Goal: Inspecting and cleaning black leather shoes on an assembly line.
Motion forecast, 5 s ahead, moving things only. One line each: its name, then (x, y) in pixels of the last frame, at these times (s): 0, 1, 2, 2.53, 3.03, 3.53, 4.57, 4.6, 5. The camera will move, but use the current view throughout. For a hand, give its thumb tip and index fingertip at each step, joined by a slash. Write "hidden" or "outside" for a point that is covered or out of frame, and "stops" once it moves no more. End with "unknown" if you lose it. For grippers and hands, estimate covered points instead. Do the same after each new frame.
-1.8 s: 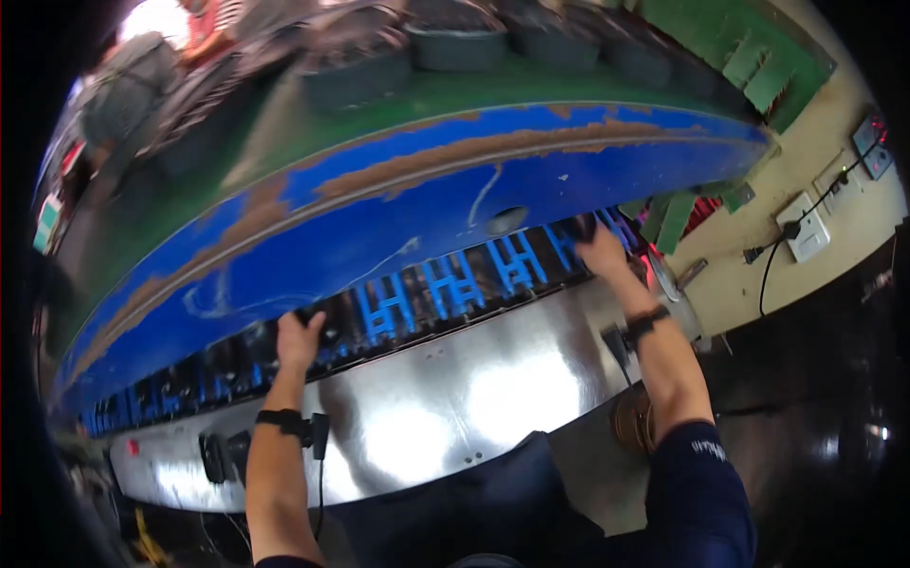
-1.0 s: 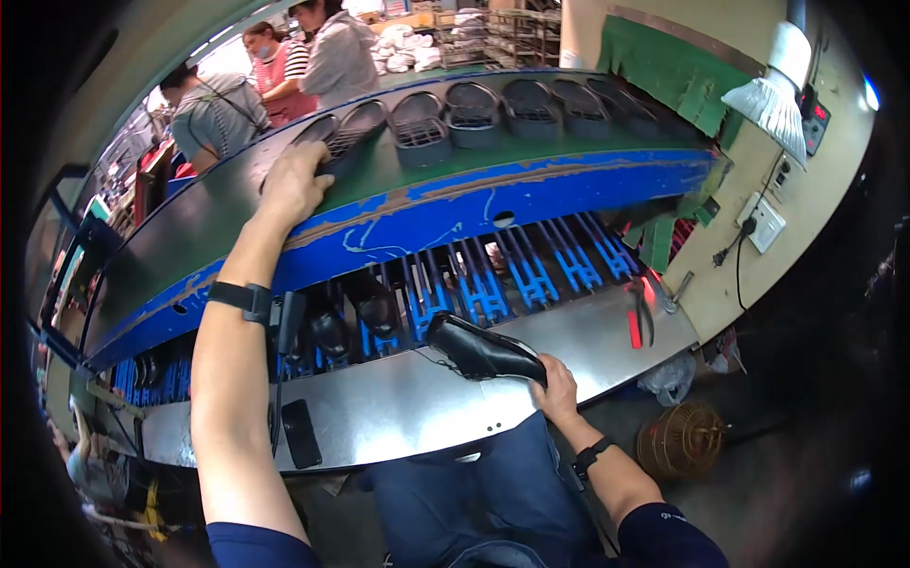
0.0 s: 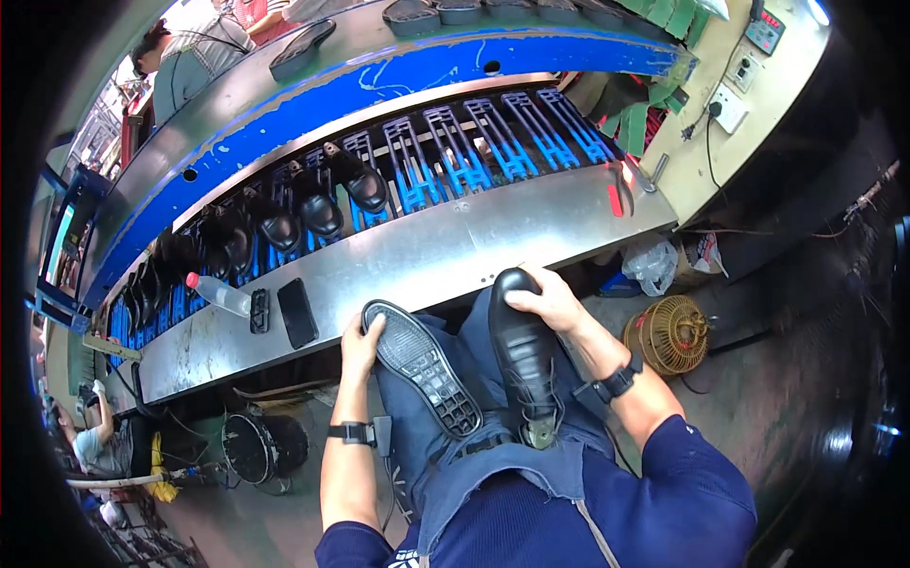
black leather shoe: (523, 355) (478, 394) (487, 396) (473, 365) (427, 386) (436, 380) (450, 294) (449, 291) (450, 283)
black rubber sole: (422, 369) (410, 353) (445, 358) (428, 310) (424, 314) (453, 332) (469, 342) (467, 335) (456, 303)
left hand: (380, 318)/(377, 315) (366, 343)/(429, 320) (409, 365)/(452, 337) (471, 367)/(422, 318) (388, 347)/(423, 327) (394, 332)/(431, 326) (465, 332)/(441, 307) (463, 327)/(439, 304) (461, 312)/(441, 297)
right hand: (507, 300)/(505, 277) (501, 365)/(464, 377) (510, 369)/(478, 383) (500, 349)/(481, 363) (434, 368)/(429, 313) (503, 403)/(483, 368) (474, 300)/(466, 276) (481, 302)/(471, 277) (470, 313)/(469, 284)

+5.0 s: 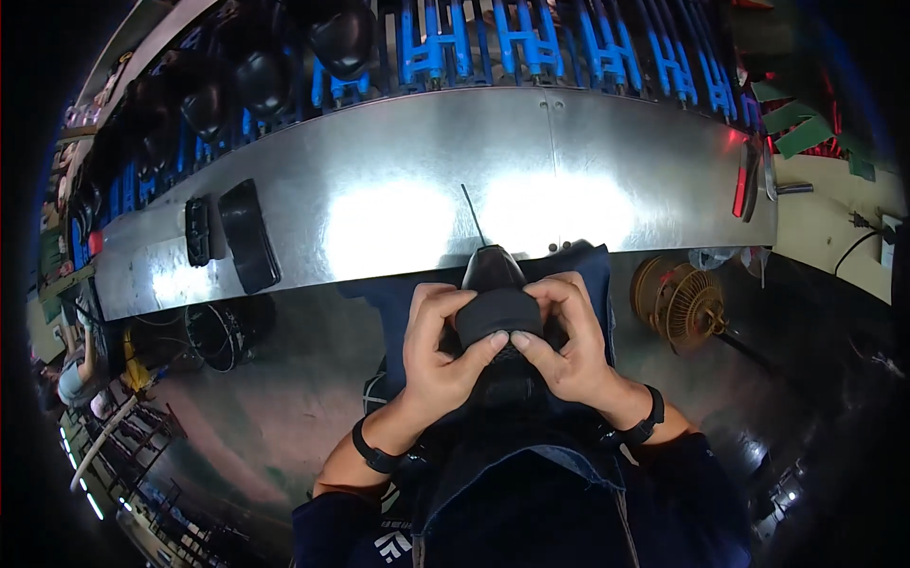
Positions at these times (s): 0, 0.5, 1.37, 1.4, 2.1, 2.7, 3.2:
black leather shoe: (493, 273) (489, 261) (553, 424) (554, 415) (490, 438) (512, 396) (570, 392)
black rubber sole: (500, 341) (496, 332) (556, 464) (557, 457) (410, 348) (519, 297) (624, 397)
left hand: (501, 336)/(474, 300) (496, 316)/(479, 255) (528, 469)/(504, 372) (533, 460)/(506, 369) (481, 464)/(406, 350) (521, 394)/(471, 308) (486, 405)/(477, 352)
right hand: (513, 337)/(527, 290) (510, 306)/(529, 247) (636, 449)/(560, 424) (641, 450)/(564, 424) (550, 485)/(559, 377) (516, 364)/(539, 283) (657, 383)/(631, 358)

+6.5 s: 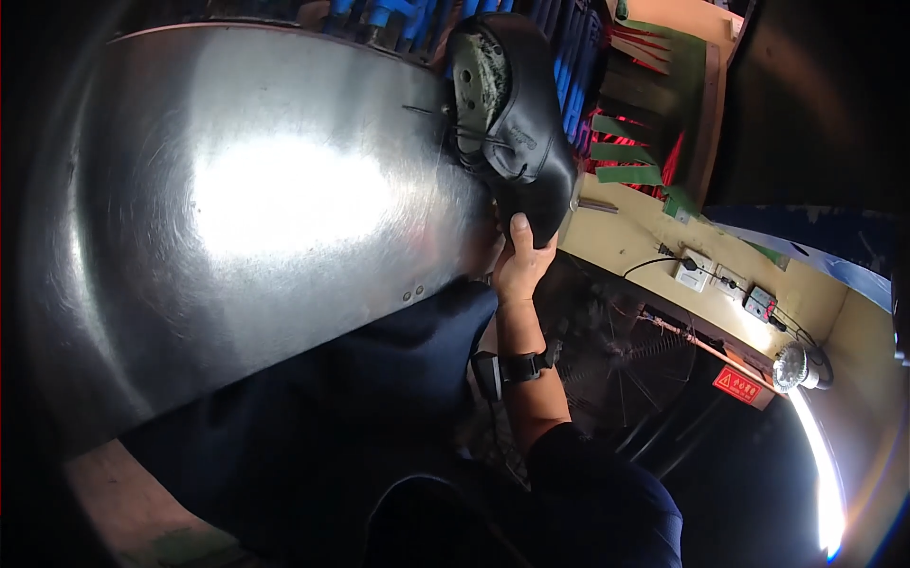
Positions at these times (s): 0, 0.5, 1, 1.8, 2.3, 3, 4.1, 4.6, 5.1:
black leather shoe: (512, 125) (517, 126) (517, 117) (484, 457) (418, 401) (445, 530) (482, 544) (471, 529) (450, 548)
black rubber sole: hidden hidden hidden (290, 434) (304, 460) outside (473, 558) (460, 544) (492, 507)
right hand: (517, 214)/(536, 197) (517, 218)/(536, 199) (514, 207)/(531, 195) (539, 421)/(535, 380) (463, 386)/(410, 383) (489, 511)/(425, 512) (482, 500)/(425, 506) (482, 492)/(438, 498) (481, 529)/(484, 472)

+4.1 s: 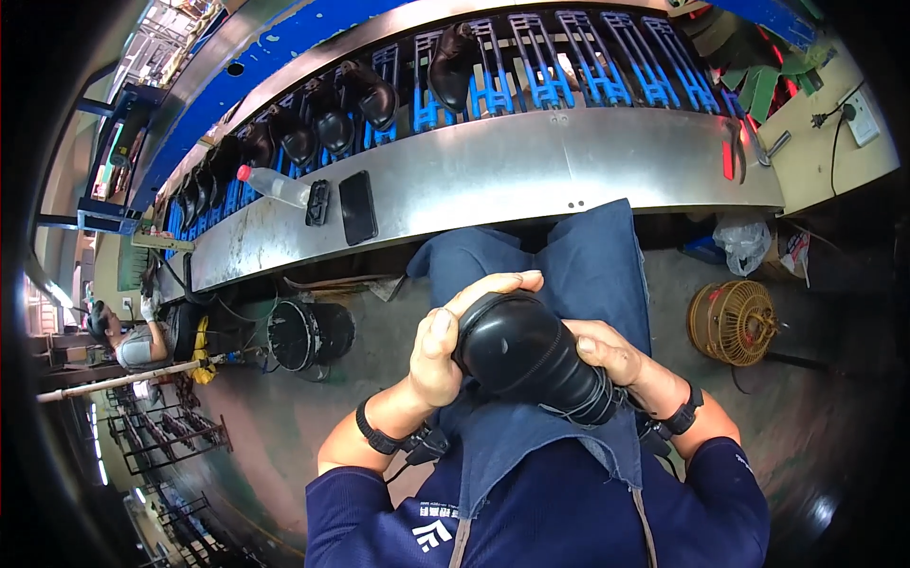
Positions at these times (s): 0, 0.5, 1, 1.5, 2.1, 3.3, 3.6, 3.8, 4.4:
black leather shoe: (535, 358) (540, 348) (495, 313) (525, 297) (511, 234) (530, 209) (555, 294) (587, 274) (496, 289)
black rubber sole: (491, 301) (491, 285) (514, 242) (513, 189) (517, 312) (533, 240) (555, 327) (585, 321) (521, 256)
left hand: (440, 308)/(520, 279) (536, 365)/(491, 274) (461, 306)/(491, 249) (495, 257)/(507, 242) (495, 316)/(491, 252) (532, 243)/(497, 204) (559, 349)/(530, 283) (556, 338)/(546, 254) (462, 251)/(497, 247)
right hand: (576, 340)/(536, 344) (582, 336)/(548, 338) (539, 330)/(560, 273) (573, 355)/(569, 311) (499, 258)/(490, 206) (547, 190)/(530, 196) (533, 257)/(523, 261) (633, 198)/(601, 195) (563, 321)/(561, 288)

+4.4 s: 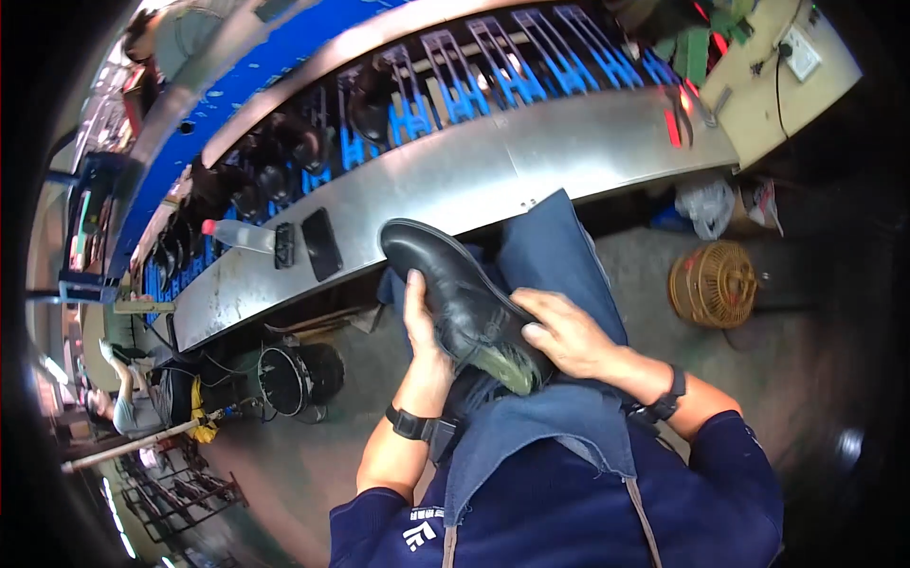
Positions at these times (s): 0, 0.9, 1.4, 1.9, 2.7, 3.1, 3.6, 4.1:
black leather shoe: (462, 305) (546, 213) (465, 143) (397, 95) stops
black rubber sole: (476, 270) (587, 218) hidden hidden hidden hidden hidden hidden
black leather shoe: hidden hidden hidden (586, 126) (590, 147) (586, 316) (583, 305) (488, 358)
black rubber sole: outside outside outside outside (330, 13) (455, 307) (441, 308) (410, 304)
left hand: (420, 275)/(453, 265) (540, 225)/(519, 190) (417, 124)/(398, 111) (370, 97)/(368, 64) (366, 113)/(340, 104) (501, 348)/(494, 347) (381, 255)/(403, 226) (340, 291)/(423, 252)
right hand: (528, 324)/(522, 293) (614, 141)/(579, 162) (615, 53)/(636, 51) (642, 148)/(625, 147) (616, 158)/(630, 126) (569, 249)/(564, 216) (611, 301)/(574, 307) (519, 331)/(482, 328)

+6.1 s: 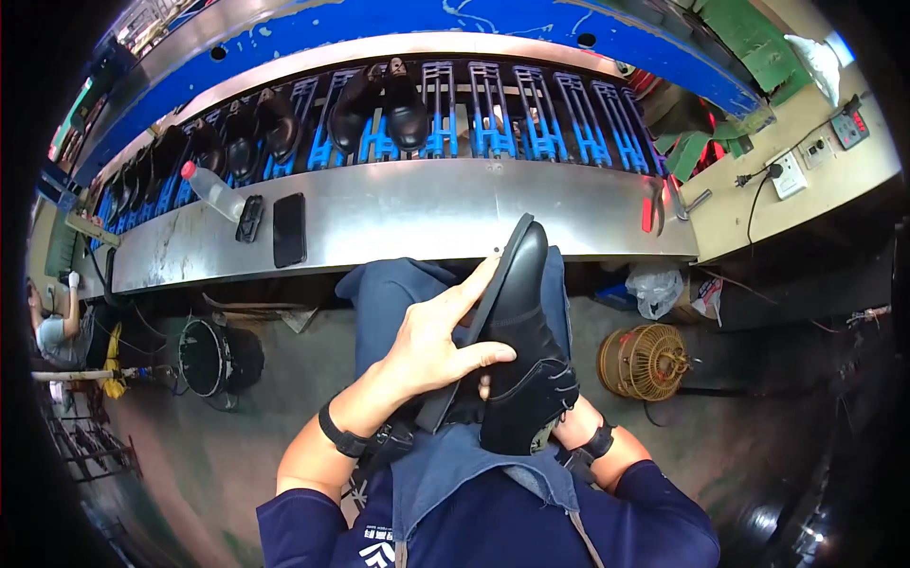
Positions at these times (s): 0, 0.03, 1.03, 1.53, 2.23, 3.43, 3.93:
black leather shoe: (523, 348) (522, 349) (418, 357) (419, 361) (426, 304) (477, 249) (487, 255)
black rubber sole: (476, 324) (474, 325) (467, 344) (448, 333) (480, 275) (483, 295) (487, 295)
left hand: (507, 358)/(488, 259) (506, 359)/(488, 260) (371, 317)/(427, 304) (362, 293)/(412, 288) (388, 229)/(427, 241) (475, 288)/(463, 259) (473, 273)/(467, 245)
right hand: (530, 337)/(483, 344) (528, 338)/(482, 344) (447, 285)/(425, 252) (466, 413)/(480, 349) (466, 375)/(450, 358) (489, 285)/(499, 257) (487, 261)/(482, 238)

